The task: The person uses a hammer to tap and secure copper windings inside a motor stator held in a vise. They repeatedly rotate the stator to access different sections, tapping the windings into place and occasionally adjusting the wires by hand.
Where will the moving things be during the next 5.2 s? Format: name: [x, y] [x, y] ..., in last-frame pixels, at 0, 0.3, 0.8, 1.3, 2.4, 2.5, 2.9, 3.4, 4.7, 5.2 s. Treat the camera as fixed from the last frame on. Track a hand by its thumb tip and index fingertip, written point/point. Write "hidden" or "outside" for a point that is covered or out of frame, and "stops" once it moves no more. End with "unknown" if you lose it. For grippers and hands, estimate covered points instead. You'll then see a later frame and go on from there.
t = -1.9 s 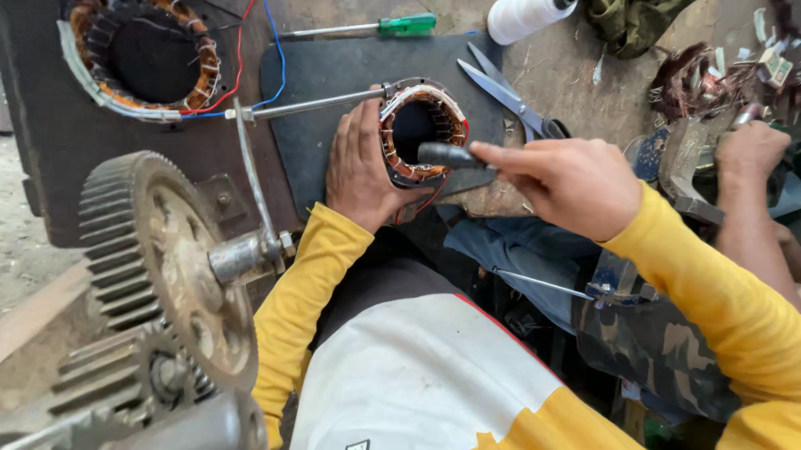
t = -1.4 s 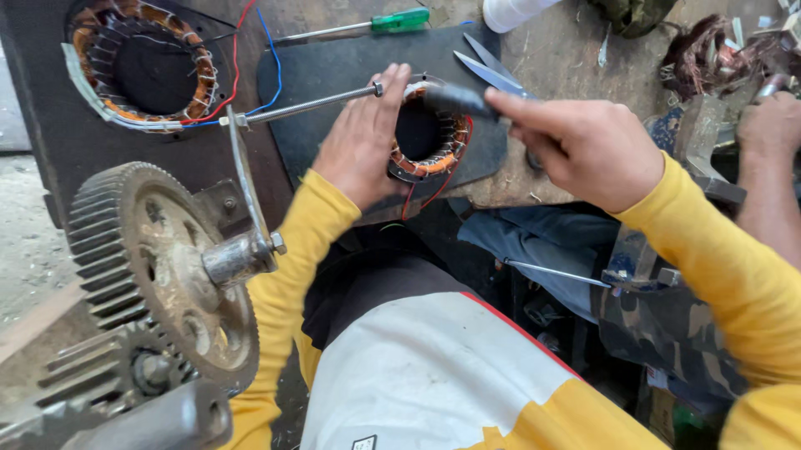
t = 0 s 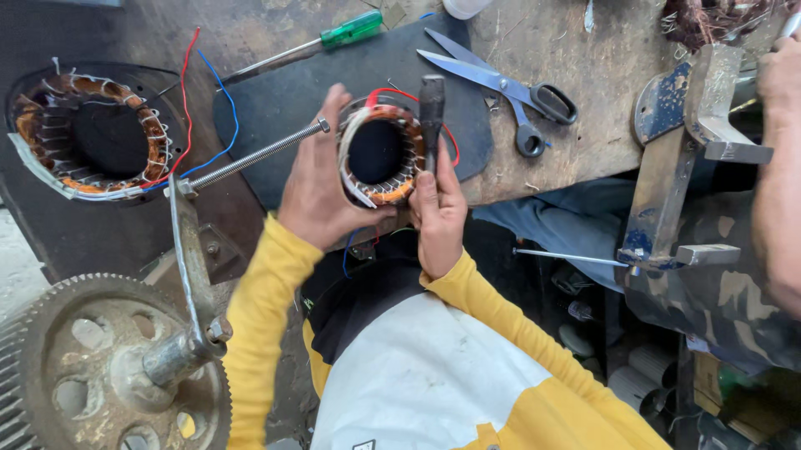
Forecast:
small hammer with black taped head and metal handle: [432, 127] [409, 78] [437, 144] [404, 181] [468, 66] [445, 70] [434, 113] stops
motor stator with copper windings: [378, 153] [337, 151] [354, 154] [354, 148] [367, 125] [367, 125] [368, 150] outside outside outside
motor stator with copper windings: hidden hidden hidden hidden hidden hidden hidden outside [394, 11] [368, 156]
left hand: [391, 210]/[329, 99] [369, 218]/[255, 144] [384, 204]/[285, 124] [384, 196]/[286, 128] [327, 171]/[308, 166] [319, 138]/[316, 155] [313, 141]/[293, 132] [348, 160]/[322, 129] [309, 162]/[293, 128] [337, 163]/[304, 132]
right hand: [420, 166]/[433, 123] [415, 134]/[402, 70] [425, 203]/[400, 162] [433, 185]/[389, 145] [480, 110]/[483, 70] [464, 112]/[465, 71] [396, 223]/[384, 184] [279, 22]/outside [405, 131]/[410, 86] [426, 199]/[429, 181]

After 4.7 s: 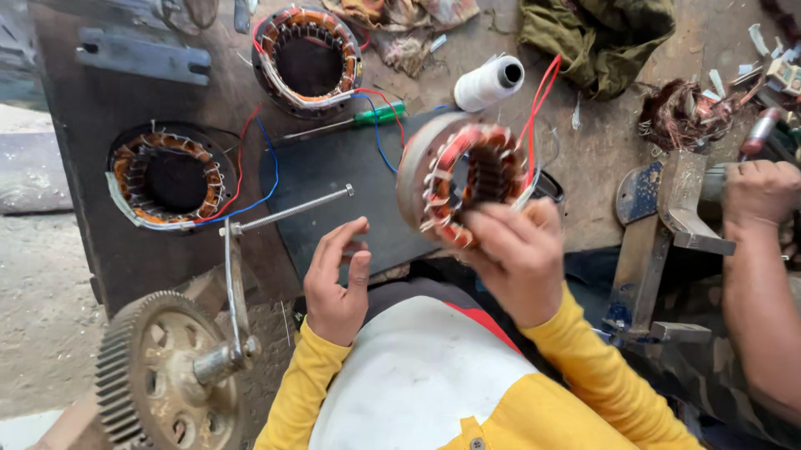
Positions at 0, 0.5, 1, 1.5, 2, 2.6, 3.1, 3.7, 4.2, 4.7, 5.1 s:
small hammer with black taped head and metal handle: [463, 196] [463, 196] [469, 210] [529, 234] [504, 168] [452, 230] [461, 244] [535, 224] [579, 254] [518, 286] [478, 278]
motor stator with copper windings: [466, 179] [420, 258] [409, 247] [395, 235] [385, 231] [395, 227] [394, 228] [407, 227] [427, 222] [423, 213] [414, 211]
left hand: [368, 251]/[357, 221] [387, 249]/[363, 222] [385, 230]/[366, 201] [442, 278]/[369, 205] [434, 262]/[371, 208] [434, 259]/[376, 198] [435, 266]/[385, 200] [443, 279]/[396, 197] [448, 275]/[403, 197] [447, 259]/[408, 198] [448, 260]/[408, 198]
right hand: [452, 241]/[463, 213] [456, 285]/[461, 272] [488, 246]/[493, 233] [544, 290]/[526, 241] [503, 241]/[447, 219] [486, 246]/[426, 219] [485, 236]/[442, 200] [551, 255]/[532, 228] [573, 268]/[546, 255] [518, 279]/[492, 267] [508, 271]/[482, 258]

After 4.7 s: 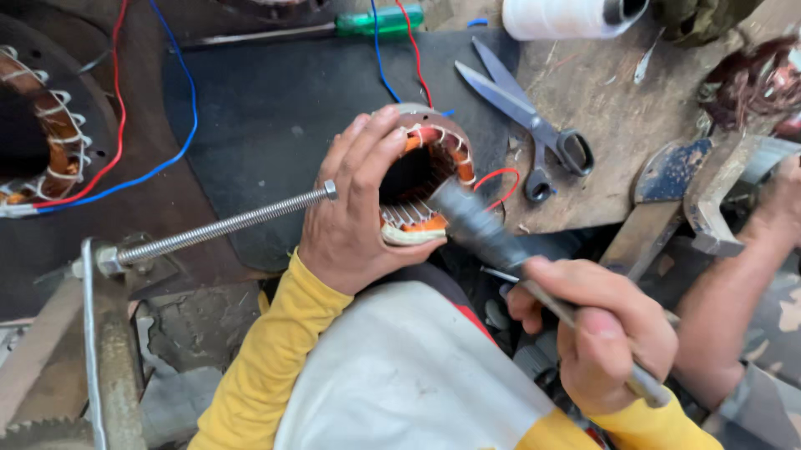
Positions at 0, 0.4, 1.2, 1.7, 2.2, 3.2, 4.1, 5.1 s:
small hammer with black taped head and metal handle: [516, 262] [462, 243] [511, 242] [570, 235] [523, 272] [486, 287] [489, 247] [445, 257]
motor stator with copper windings: [417, 175] [406, 168] [407, 176] [422, 176] [420, 176] [419, 191] [410, 185] [405, 189]
left hand: [431, 220]/[390, 131] [434, 223]/[390, 130] [422, 235]/[412, 123] [416, 243]/[419, 117] [450, 219]/[387, 137] [452, 218]/[381, 151] [436, 248]/[390, 137] [437, 229]/[365, 149]
right hand: [542, 294]/[501, 259] [528, 275]/[492, 249] [531, 277]/[496, 247] [620, 290]/[575, 252] [516, 308]/[488, 271] [528, 301]/[493, 283] [583, 280]/[541, 250] [521, 323]/[500, 292]

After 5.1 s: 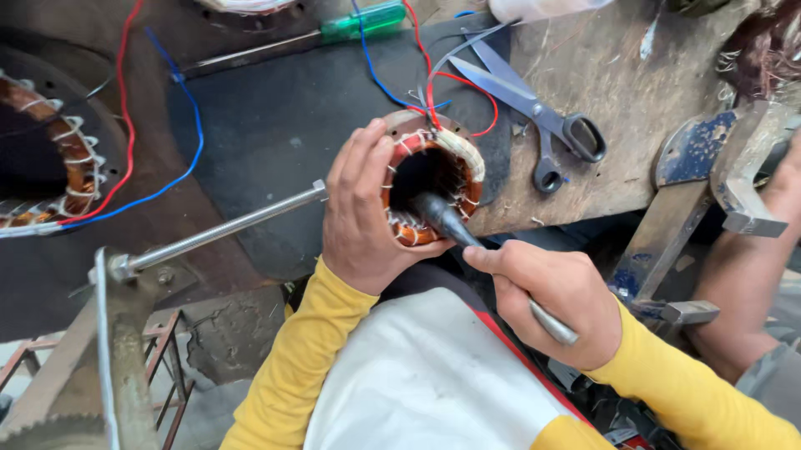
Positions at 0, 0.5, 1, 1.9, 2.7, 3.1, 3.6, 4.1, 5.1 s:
small hammer with black taped head and metal handle: [469, 244] [724, 207] [475, 264] [524, 244] [566, 227] [533, 205] [631, 227] [585, 223] [506, 224]
motor stator with copper windings: [425, 177] [417, 179] [423, 174] [420, 169] [419, 162] [400, 138] [384, 123] [379, 120] [378, 124]
left hand: [461, 217]/[383, 139] [432, 247]/[389, 110] [449, 224]/[389, 126] [459, 225]/[392, 125] [431, 218]/[449, 84] [424, 213]/[341, 68] [437, 187]/[334, 86] [440, 183]/[317, 112] [443, 182]/[314, 113]
right hand: [552, 307]/[528, 275] [747, 301]/[680, 255] [544, 292]/[523, 271] [552, 283]/[525, 265] [727, 211]/[577, 209] [595, 192]/[564, 184] [477, 237]/[483, 223] [531, 253]/[522, 236] [504, 249]/[507, 229]

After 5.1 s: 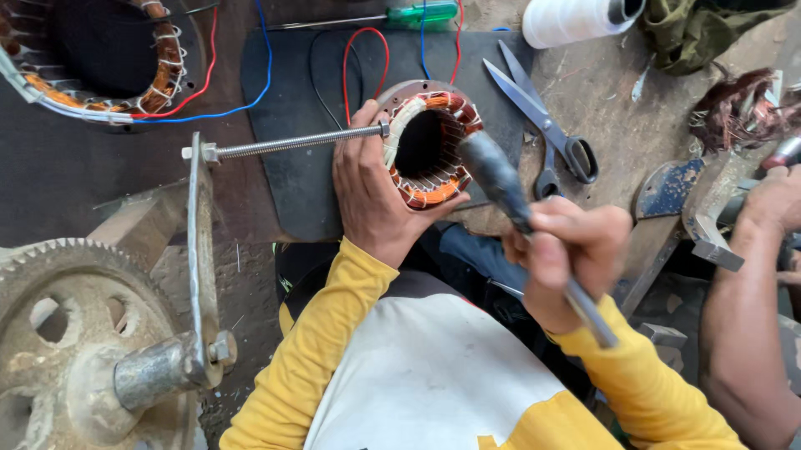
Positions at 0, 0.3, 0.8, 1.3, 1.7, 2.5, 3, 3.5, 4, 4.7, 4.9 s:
small hammer with black taped head and metal handle: [526, 222] [511, 211] [618, 251] [582, 256] [539, 261] [523, 199] [458, 213] [453, 223] [455, 227] [490, 241] [435, 234]
motor stator with copper windings: [425, 144] [435, 151] [437, 176] [438, 172] [433, 143] [430, 134] [437, 134] [426, 126] [432, 130] [409, 144] [402, 140]
left hand: [468, 199]/[383, 126] [451, 223]/[401, 104] [450, 241]/[419, 138] [459, 224]/[436, 162] [446, 204]/[472, 156] [460, 194]/[470, 133] [436, 195]/[475, 150] [436, 192]/[466, 140] [444, 192]/[470, 141] [420, 214]/[446, 157] [427, 204]/[444, 152]
right hand: [523, 242]/[525, 228] [522, 207]/[530, 200] [632, 270]/[630, 260] [582, 279]/[570, 251] [507, 267]/[520, 246] [523, 212]/[544, 171] [481, 237]/[499, 202] [463, 241]/[475, 200] [472, 251]/[488, 212] [483, 264]/[508, 221] [438, 248]/[474, 210]

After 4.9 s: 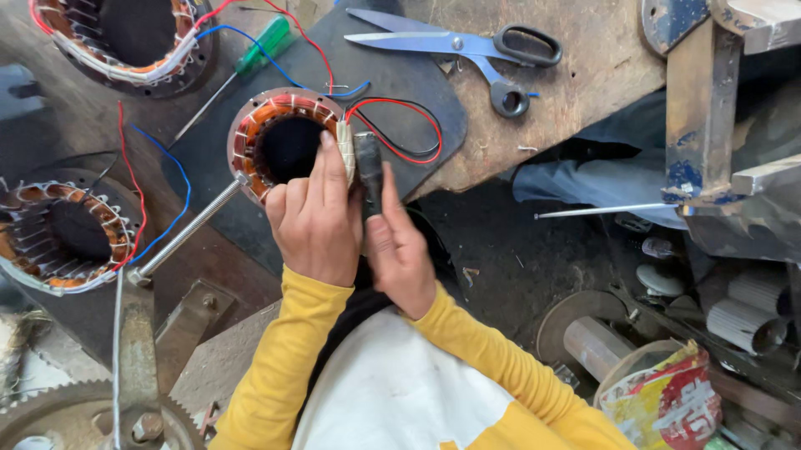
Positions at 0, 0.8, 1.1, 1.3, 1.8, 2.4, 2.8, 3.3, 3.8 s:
small hammer with black taped head and metal handle: [373, 202] [415, 186] [379, 196] [383, 202] [451, 175] [412, 146] [526, 118] [395, 203] [494, 152]
motor stator with copper windings: [292, 148] [290, 147] [293, 150] [295, 159] [295, 146] [294, 150] [296, 157] [301, 166] [301, 156]
left hand: [364, 180]/[328, 132] [363, 174]/[319, 132] [362, 176]/[320, 133] [354, 177]/[318, 129] [352, 200]/[331, 139] [353, 203]/[331, 144] [362, 199]/[331, 148] [359, 199]/[332, 150] [347, 207]/[331, 157]
right hand: [380, 214]/[401, 159] [416, 212]/[434, 160] [396, 216]/[406, 163] [394, 213]/[397, 162] [461, 196]/[468, 143] [413, 185]/[417, 129] [517, 152]/[543, 93] [396, 225]/[412, 168] [488, 180]/[505, 128]

